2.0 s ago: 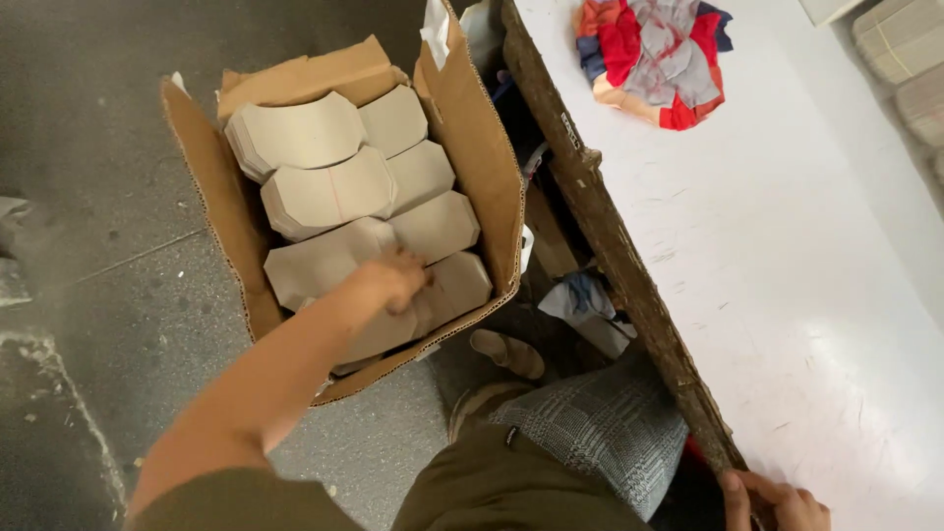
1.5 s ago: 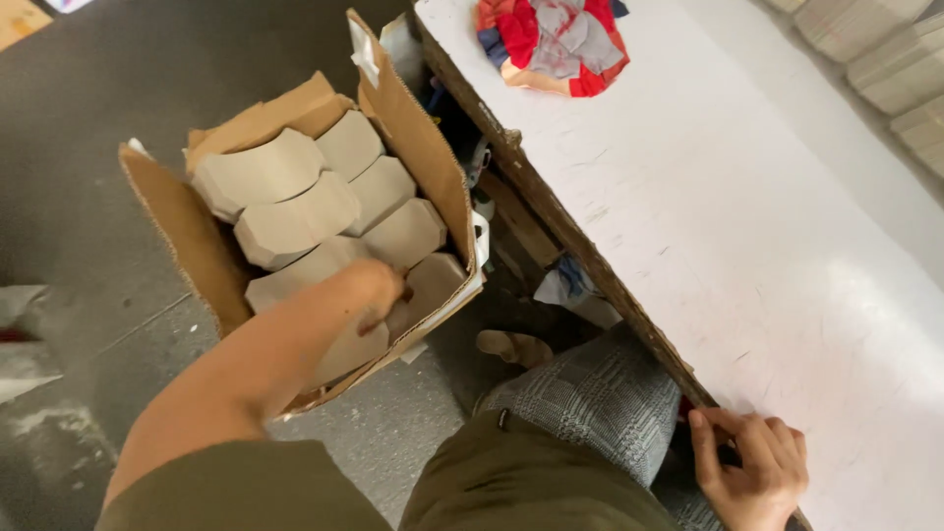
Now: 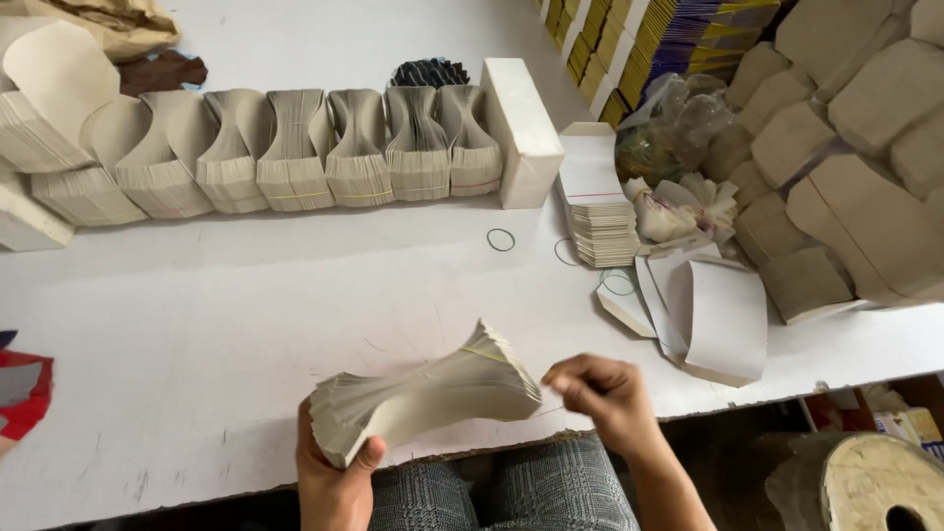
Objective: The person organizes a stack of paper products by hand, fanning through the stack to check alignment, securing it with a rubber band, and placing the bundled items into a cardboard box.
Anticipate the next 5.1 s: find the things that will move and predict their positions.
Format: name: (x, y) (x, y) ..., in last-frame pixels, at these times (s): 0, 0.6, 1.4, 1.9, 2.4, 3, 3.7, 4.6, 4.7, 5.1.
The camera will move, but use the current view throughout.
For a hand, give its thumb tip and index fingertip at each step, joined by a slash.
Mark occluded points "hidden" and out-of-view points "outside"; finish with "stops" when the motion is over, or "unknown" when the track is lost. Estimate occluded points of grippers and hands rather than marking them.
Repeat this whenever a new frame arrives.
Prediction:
stack of white paper blanks: (425, 398) (429, 407) (467, 382) (447, 365) (457, 382) (528, 367) (778, 302) (482, 389) (486, 388) (307, 357)
yellow rubber band: (494, 358) (554, 288) stops
left hand: (384, 439)/(351, 387) (408, 462)/(345, 395) (403, 482)/(354, 328) (429, 451)/(366, 322) (350, 407)/(366, 320) (277, 406)/(310, 330) outside (467, 453)/(377, 362) (439, 418)/(365, 358) (310, 374)/(178, 394)
right hand: (552, 386)/(546, 387) (576, 292)/(559, 270) (531, 400)/(500, 338) (513, 409)/(525, 303) (512, 414)/(517, 309) (564, 384)/(594, 335) (703, 350)/(771, 344) (525, 379)/(553, 323) (526, 382)/(554, 305) (739, 348)/(701, 275)

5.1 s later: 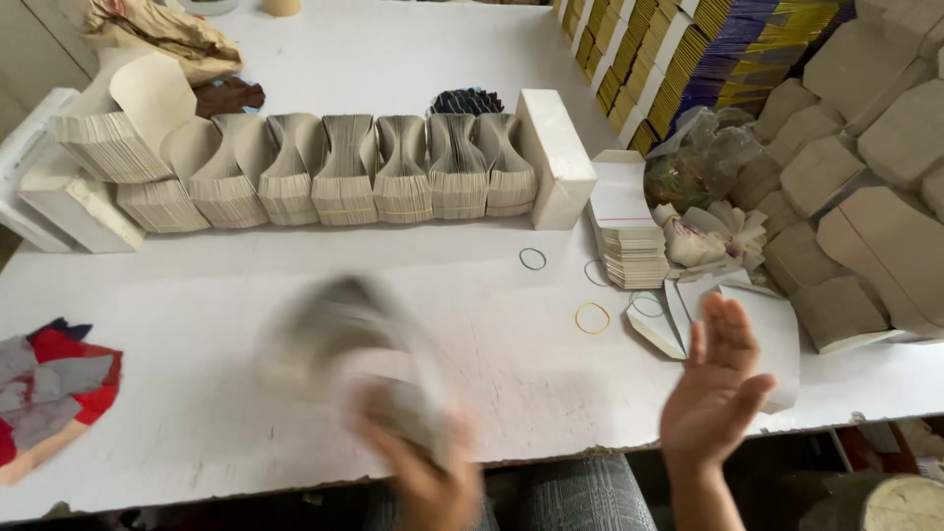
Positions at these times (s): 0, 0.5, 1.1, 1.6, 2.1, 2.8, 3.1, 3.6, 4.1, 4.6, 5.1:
stack of white paper blanks: (361, 361) (563, 374) (518, 381) (516, 374) (509, 364) (523, 315) stops
small stack of white paper blanks: hidden hidden hidden hidden hidden (503, 361) (439, 407) (413, 420) (396, 416) (481, 460) (406, 425)
left hand: (359, 380)/(245, 389) (454, 428)/(399, 379) (475, 427)/(417, 344) (485, 421)/(439, 338) (507, 335)/(473, 261) (385, 363)/(440, 344) (382, 398)/(453, 377) (351, 398)/(434, 367) (335, 407)/(416, 357) (432, 472)/(472, 420) (362, 419)/(420, 364)
right hand: (766, 377)/(728, 308) (732, 385)/(686, 305) (609, 364)/(553, 330) (626, 370)/(562, 335) (560, 418)/(578, 370) (510, 444)/(529, 432) (440, 492)/(434, 416) (412, 522)/(399, 442) (532, 421)/(548, 405) (472, 394)/(489, 342) (514, 457)/(510, 422)

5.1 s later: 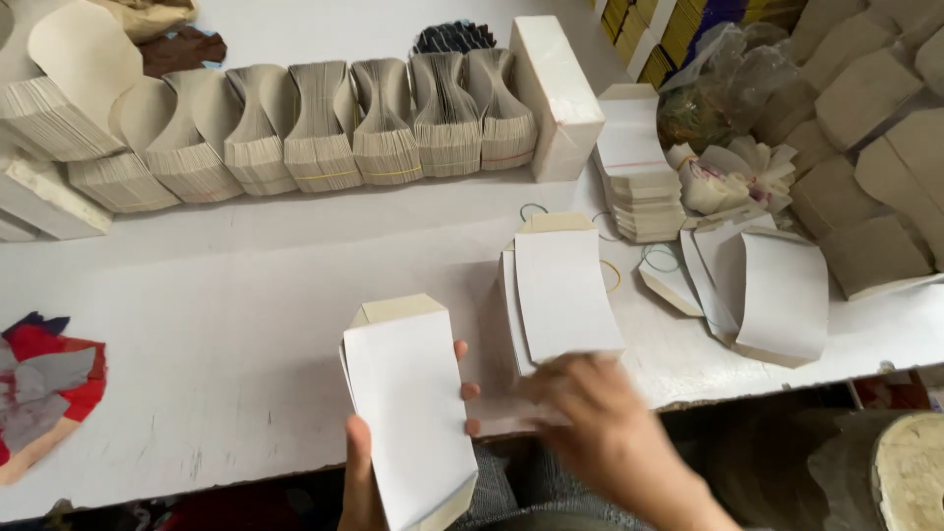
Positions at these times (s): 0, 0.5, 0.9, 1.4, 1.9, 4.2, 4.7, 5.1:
small stack of white paper blanks: (410, 413) (419, 414) (489, 454) (415, 425) hidden (489, 456) (518, 406) (460, 408)
left hand: (359, 416)/(424, 341) (373, 425)/(438, 356) (492, 521)/(515, 427) (370, 422)/(430, 364) unknown
right hand: (530, 437)/(524, 402) (506, 464)/(517, 423) (493, 373)/(519, 339) (518, 442)/(536, 419) (519, 395)/(540, 331) (512, 406)/(496, 366) (580, 395)/(578, 364) (504, 486)/(510, 461)

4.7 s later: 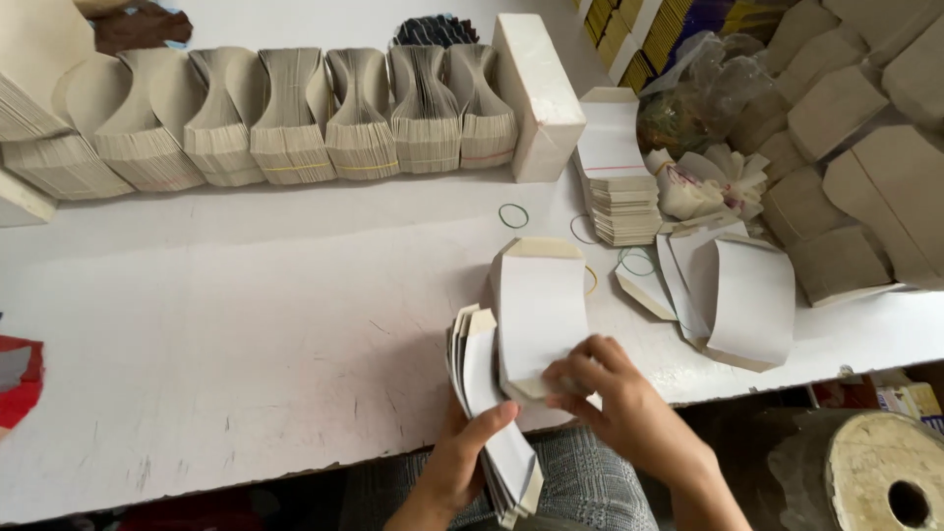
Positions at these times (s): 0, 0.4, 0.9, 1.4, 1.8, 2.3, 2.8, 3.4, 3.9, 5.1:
small stack of white paper blanks: (490, 413) (431, 418) (444, 444) (425, 429) (426, 421) (455, 442) (443, 424) (409, 410) (483, 433) (429, 425)
left hand: (505, 413)/(491, 373) (398, 414)/(437, 360) (456, 494)/(466, 386) (396, 426)/(450, 360) (405, 430)/(439, 366) (435, 487)/(458, 385) (429, 454)/(443, 364) (405, 432)/(415, 357) (442, 464)/(465, 373) (404, 436)/(443, 384)
right hand: (553, 403)/(551, 372) (474, 497)/(481, 473) (519, 420)/(526, 380) (563, 400)/(569, 355) (494, 495)/(511, 483) (548, 396)/(555, 345) (488, 484)/(510, 450) (530, 412)/(545, 397) (549, 386)/(568, 337) (515, 464)/(511, 457)

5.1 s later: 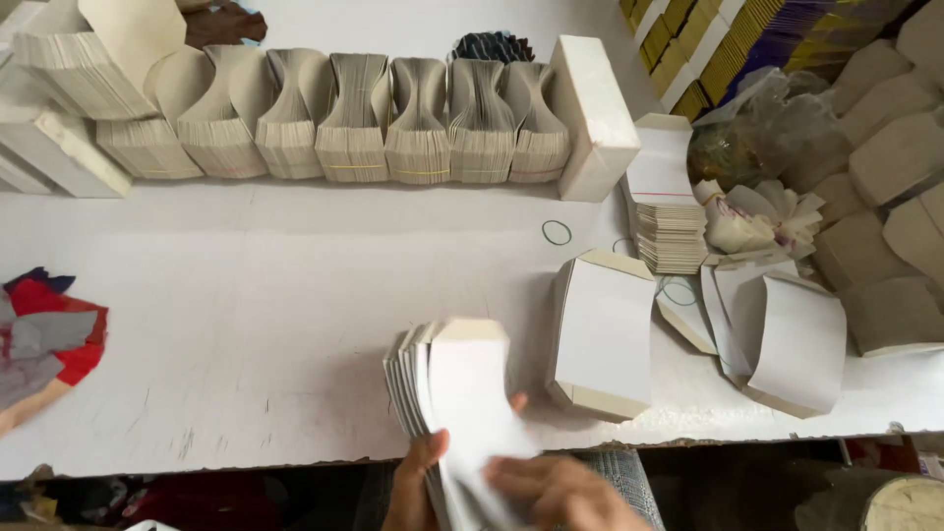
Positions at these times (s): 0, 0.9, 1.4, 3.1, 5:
small stack of white paper blanks: (460, 420) (521, 444) (480, 429) (489, 437) hidden
left hand: (445, 427)/(480, 381) (517, 504)/(535, 441) (466, 451)/(488, 389) (468, 479)/(507, 392) unknown
right hand: (539, 470)/(537, 463) (575, 415)/(571, 358) (595, 422)/(604, 399) (584, 401)/(596, 358) (597, 402)/(604, 365)

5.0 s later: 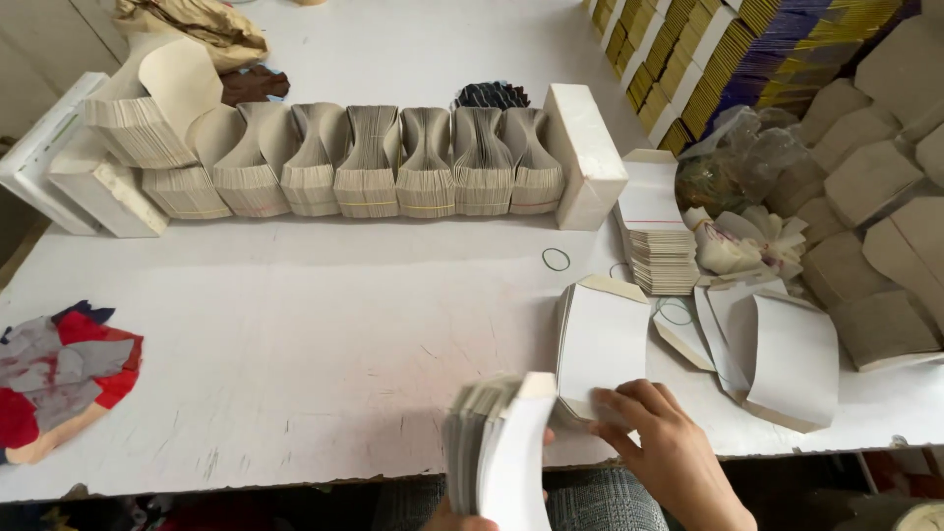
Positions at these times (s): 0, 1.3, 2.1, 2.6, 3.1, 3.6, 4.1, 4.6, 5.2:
small stack of white paper blanks: hidden (482, 446) (494, 461) (547, 476) (550, 473) (481, 445) (543, 472) (544, 466) (481, 443)
right hand: (598, 424)/(603, 388) (588, 414)/(598, 378) (581, 430)/(594, 393) (591, 422)/(614, 396) (570, 416)/(569, 379) (577, 439)/(589, 432) (638, 385)/(646, 363) (598, 407)/(582, 392) outside/(552, 519)

